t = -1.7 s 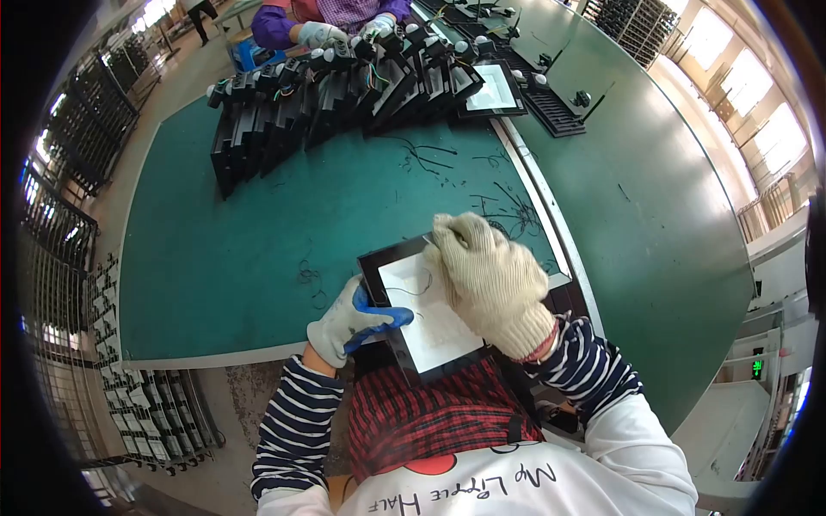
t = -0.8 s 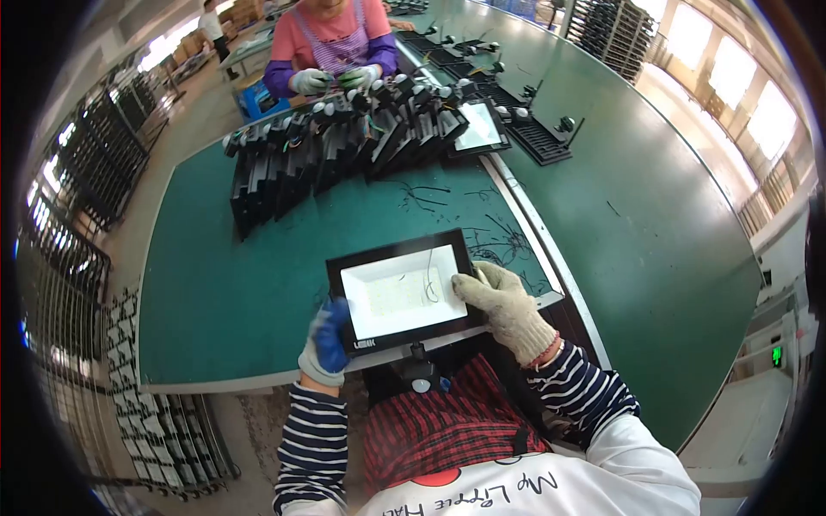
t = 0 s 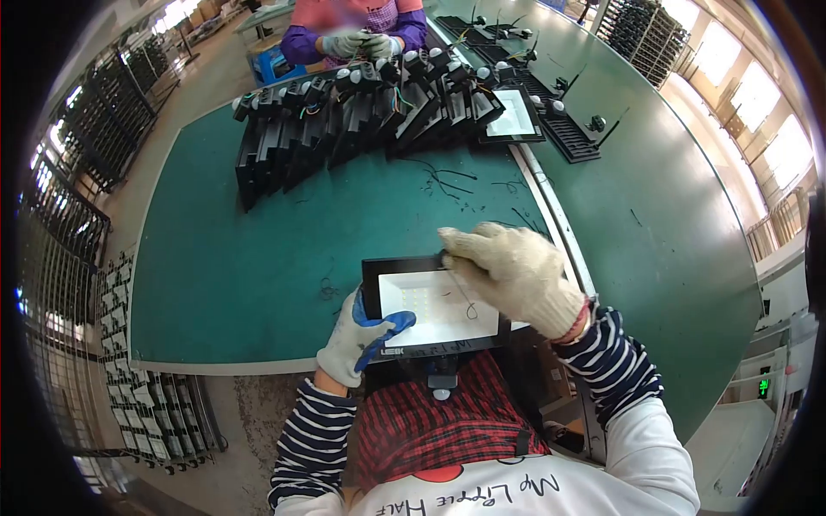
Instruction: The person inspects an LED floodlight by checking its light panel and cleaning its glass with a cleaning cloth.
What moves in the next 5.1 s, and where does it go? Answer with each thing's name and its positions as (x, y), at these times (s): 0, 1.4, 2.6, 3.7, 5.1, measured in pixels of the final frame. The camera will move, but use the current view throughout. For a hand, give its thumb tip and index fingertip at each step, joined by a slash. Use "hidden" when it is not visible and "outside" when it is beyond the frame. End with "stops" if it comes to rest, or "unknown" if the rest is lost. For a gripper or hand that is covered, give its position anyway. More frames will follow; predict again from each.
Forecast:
black LED floodlight with sensor: (435, 306) (470, 321) (417, 291) (425, 283) (425, 283)
small metal scraper blade: (445, 258) (562, 259) (427, 257) (485, 216) hidden
left hand: (407, 318)/(397, 281) (409, 355)/(442, 358) (432, 223)/(447, 197) (468, 245)/(465, 222) (482, 257)/(487, 227)
right hand: (457, 262)/(452, 239) (546, 293)/(515, 242) (431, 264)/(435, 227) (483, 212)/(475, 187) (511, 211)/(504, 221)

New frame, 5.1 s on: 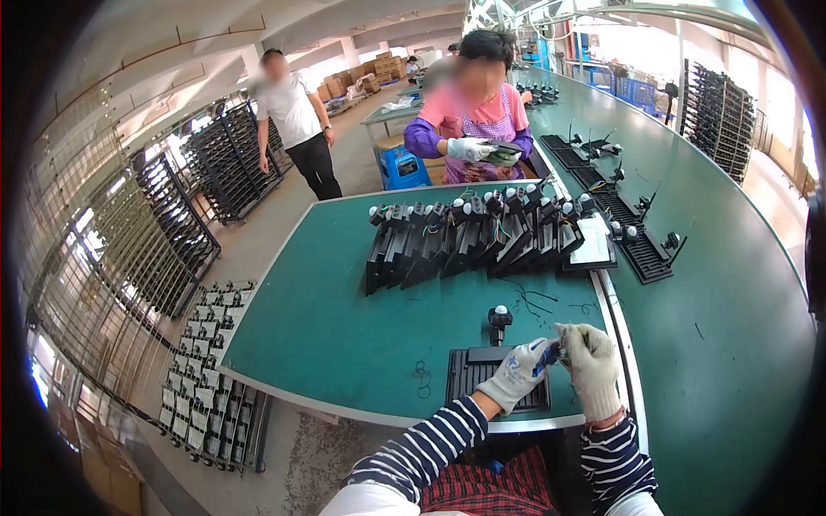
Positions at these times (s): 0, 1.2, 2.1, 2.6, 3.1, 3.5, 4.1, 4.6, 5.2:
black LED floodlight with sensor: (497, 379) (494, 382) (679, 345) (668, 319) stops
black LED floodlight with sensor: (377, 261) (377, 261) (377, 261) (377, 261) (380, 253) (363, 269) (483, 392) (536, 419) (535, 434)
left hand: (546, 365)/(554, 341) (559, 355)/(566, 325) (461, 406)/(465, 381) (423, 328)/(400, 295) (387, 226)/(380, 200) (358, 237)/(353, 218) (391, 322)/(398, 323) (460, 403)/(448, 375) (434, 413)/(451, 409)
right hand: (565, 329)/(561, 336) (523, 388)/(562, 353) (703, 344)/(700, 346) (600, 368)/(606, 347) (587, 374)/(592, 356) (594, 370)/(598, 353) (487, 444)/(527, 381) (557, 434)/(560, 411) (560, 434)/(564, 418)

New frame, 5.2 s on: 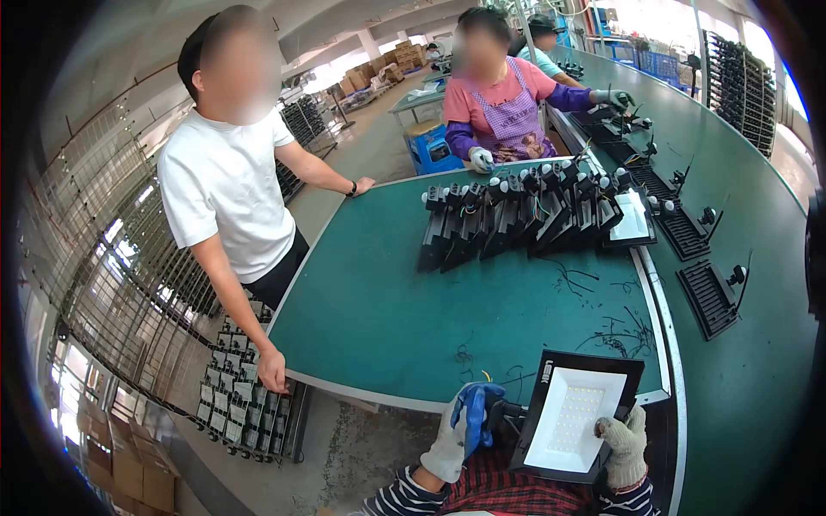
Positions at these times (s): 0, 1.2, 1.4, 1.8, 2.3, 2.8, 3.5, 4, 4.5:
black LED floodlight with sensor: (577, 418) (593, 417) (594, 419) (568, 411) (527, 392) (530, 428) (517, 433) (530, 436) (532, 409)
small metal scraper blade: hidden (641, 388) (639, 386) (629, 395) (614, 407) (617, 366) (613, 379) (607, 402) (586, 413)
left hand: (477, 397)/(494, 394) (534, 479)/(543, 450) (543, 468)/(558, 453) (530, 454)/(552, 434) (514, 427)/(525, 417) (517, 423)/(536, 408) (501, 429)/(523, 408) (507, 429)/(524, 426) (497, 406)/(516, 406)
right hand: (602, 418)/(607, 401) (609, 412)/(608, 409) (612, 408)/(609, 406) (625, 388)/(625, 381) (616, 415)/(625, 396) (626, 368)/(621, 354) (621, 379)/(615, 368) (615, 395)/(612, 392) (593, 417)/(595, 409)

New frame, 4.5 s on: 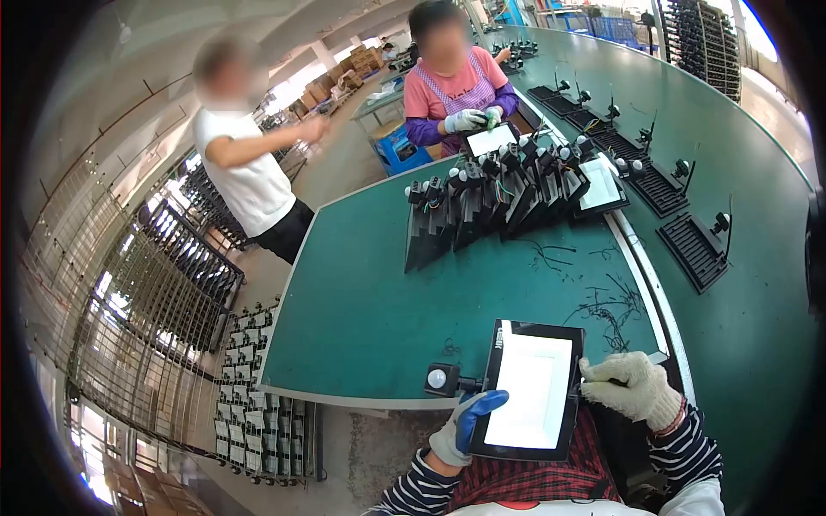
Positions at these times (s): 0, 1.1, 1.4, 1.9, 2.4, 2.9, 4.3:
black LED floodlight with sensor: (529, 391) (502, 392) (508, 401) (513, 401) (513, 371) (521, 380) (538, 365)
small metal scraper blade: (577, 390) (577, 315) (581, 319) (582, 331) (575, 347) (566, 364) hidden
left hand: (489, 394)/(510, 391) (470, 391)/(512, 385) (475, 395)/(518, 384) (480, 394)/(523, 385) (480, 370)/(517, 366) (488, 372)/(528, 370) (516, 420)/(529, 400)
right hand: (585, 393)/(587, 384) (594, 316)/(584, 298) (597, 319)/(586, 303) (594, 334)/(585, 322) (545, 447)/(533, 427) (582, 363)/(570, 359) (579, 318)/(584, 303)

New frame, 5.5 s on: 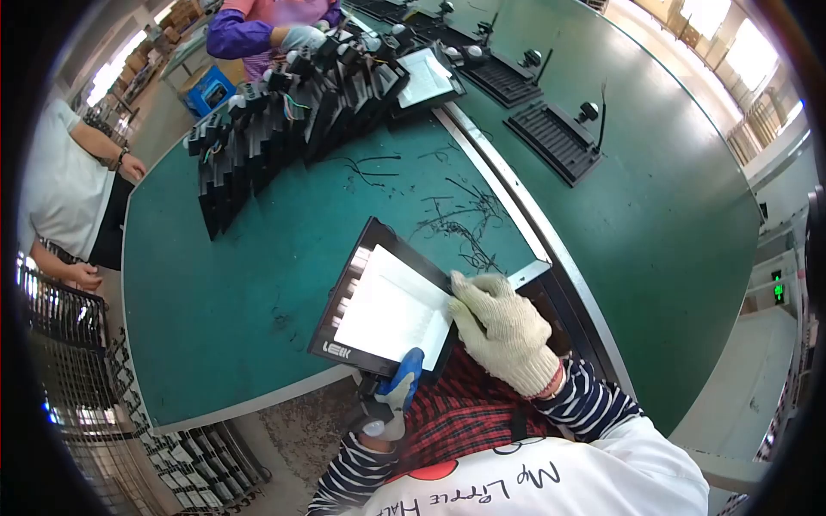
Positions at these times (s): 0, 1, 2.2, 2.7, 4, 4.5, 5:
black LED floodlight with sensor: (390, 307) (385, 306) (408, 332) (402, 334) (366, 311) (366, 304) (372, 301)
left hand: (402, 377)/(381, 344) (407, 380)/(394, 345) (382, 361)/(390, 346) (370, 361)/(385, 350) (362, 356)/(368, 328) (369, 366)/(367, 336) (392, 383)/(379, 348)
right hand: (451, 306)/(452, 275) (422, 283)/(422, 245) (456, 272)/(457, 242) (466, 252)/(469, 225) (453, 308)/(456, 286) (444, 303)/(449, 281) (449, 291)/(449, 271)

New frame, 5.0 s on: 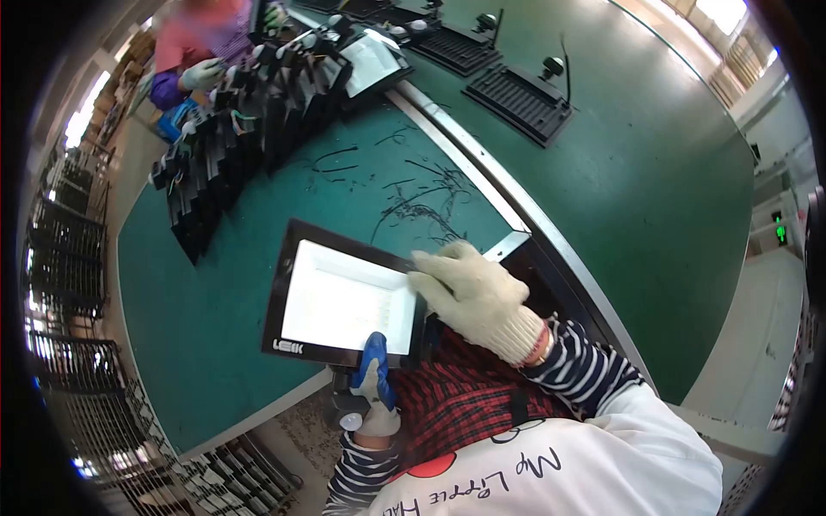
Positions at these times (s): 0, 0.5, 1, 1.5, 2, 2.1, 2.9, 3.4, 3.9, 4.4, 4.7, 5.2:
black LED floodlight with sensor: (348, 299) (340, 309) (325, 332) (330, 330) (325, 342) (346, 336) (326, 347) (354, 340) (333, 335) (285, 389) (307, 417) (348, 328)
small metal scraper blade: hidden (442, 233) (423, 281) (414, 261) (420, 291) (406, 289) (403, 294) (410, 305) (440, 367) (434, 299) (423, 325) (458, 263)
left hand: (380, 378)/(363, 345) (355, 358)/(349, 330) (347, 372)/(339, 345) (369, 375)/(351, 351) (361, 383)/(359, 360) (371, 379)/(369, 361) (351, 389)/(338, 361) (311, 377)/(325, 317) (288, 364)/(303, 310) (316, 416)/(283, 363) (312, 410)/(281, 366) (330, 376)/(329, 330)
right hand: (416, 279)/(417, 257) (440, 203)/(437, 219) (433, 293)/(430, 258) (429, 276)/(426, 249) (431, 303)/(422, 266) (421, 300)/(411, 262) (416, 311)/(404, 271) (428, 305)/(410, 284) (456, 372)/(434, 355) (465, 293)/(434, 280) (448, 312)/(423, 322) (473, 271)/(450, 240)

